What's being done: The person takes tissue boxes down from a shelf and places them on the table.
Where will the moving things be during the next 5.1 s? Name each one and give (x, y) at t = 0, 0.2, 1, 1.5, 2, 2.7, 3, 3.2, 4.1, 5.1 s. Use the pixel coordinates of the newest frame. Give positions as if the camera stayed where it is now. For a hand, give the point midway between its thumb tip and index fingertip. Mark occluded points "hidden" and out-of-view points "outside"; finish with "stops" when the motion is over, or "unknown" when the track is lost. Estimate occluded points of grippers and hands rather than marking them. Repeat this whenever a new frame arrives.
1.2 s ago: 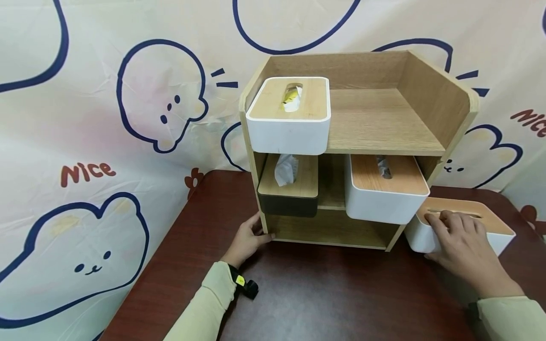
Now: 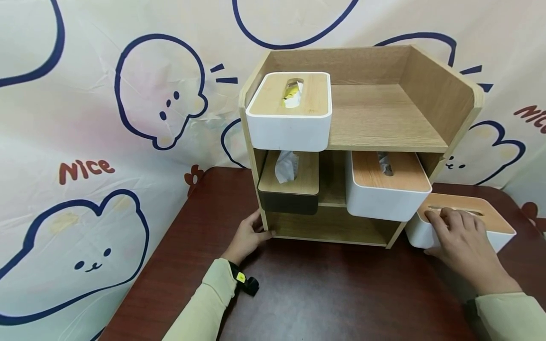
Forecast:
right hand: (417, 234) (422, 231) (424, 231) (427, 230) (425, 229) (424, 229) (423, 228) (424, 229) (435, 223) (441, 212)

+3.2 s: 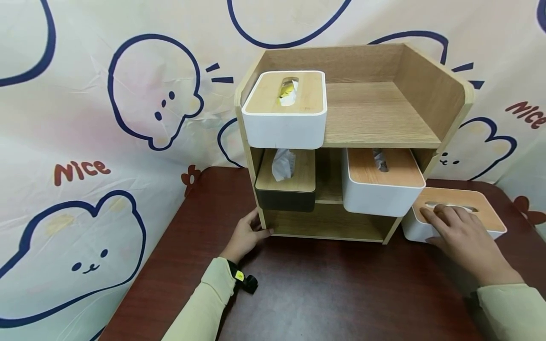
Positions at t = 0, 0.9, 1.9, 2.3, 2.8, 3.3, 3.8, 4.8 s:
right hand: (419, 225) (429, 218) (436, 207) (434, 201) (428, 189) (411, 173) (395, 158) (372, 140)

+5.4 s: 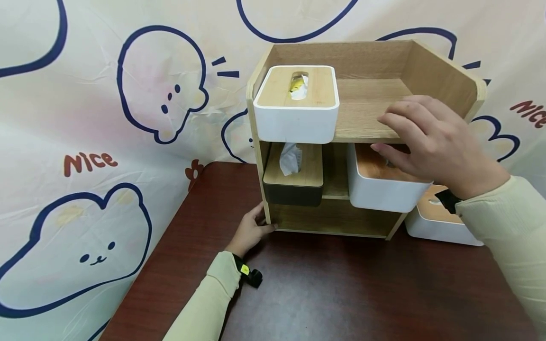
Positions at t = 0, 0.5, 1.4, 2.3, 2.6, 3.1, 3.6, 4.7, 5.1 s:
right hand: (373, 133) (365, 127) (355, 125) (345, 128) (342, 131) (339, 127) (329, 119) (333, 127) (333, 127)

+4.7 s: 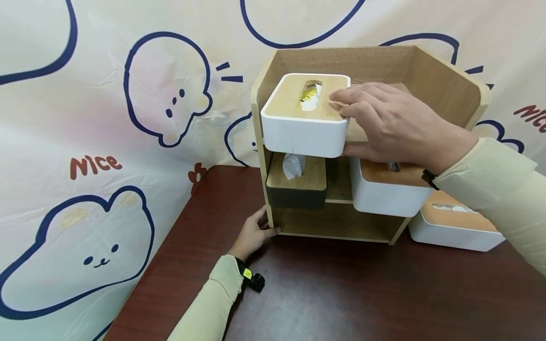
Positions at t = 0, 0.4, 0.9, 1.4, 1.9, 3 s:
square white tissue box with pale wooden lid and yellow tissue pack: (307, 114) (306, 114) (309, 115) (311, 115) (314, 112) (323, 102)
right hand: (337, 131) (336, 131) (340, 131) (343, 129) (347, 128) (355, 117)

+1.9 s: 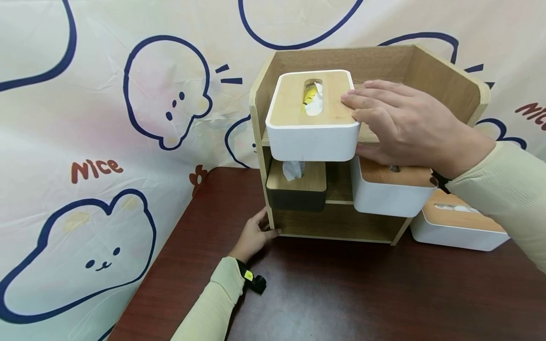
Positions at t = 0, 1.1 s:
square white tissue box with pale wooden lid and yellow tissue pack: (313, 114) (322, 104)
right hand: (346, 129) (354, 118)

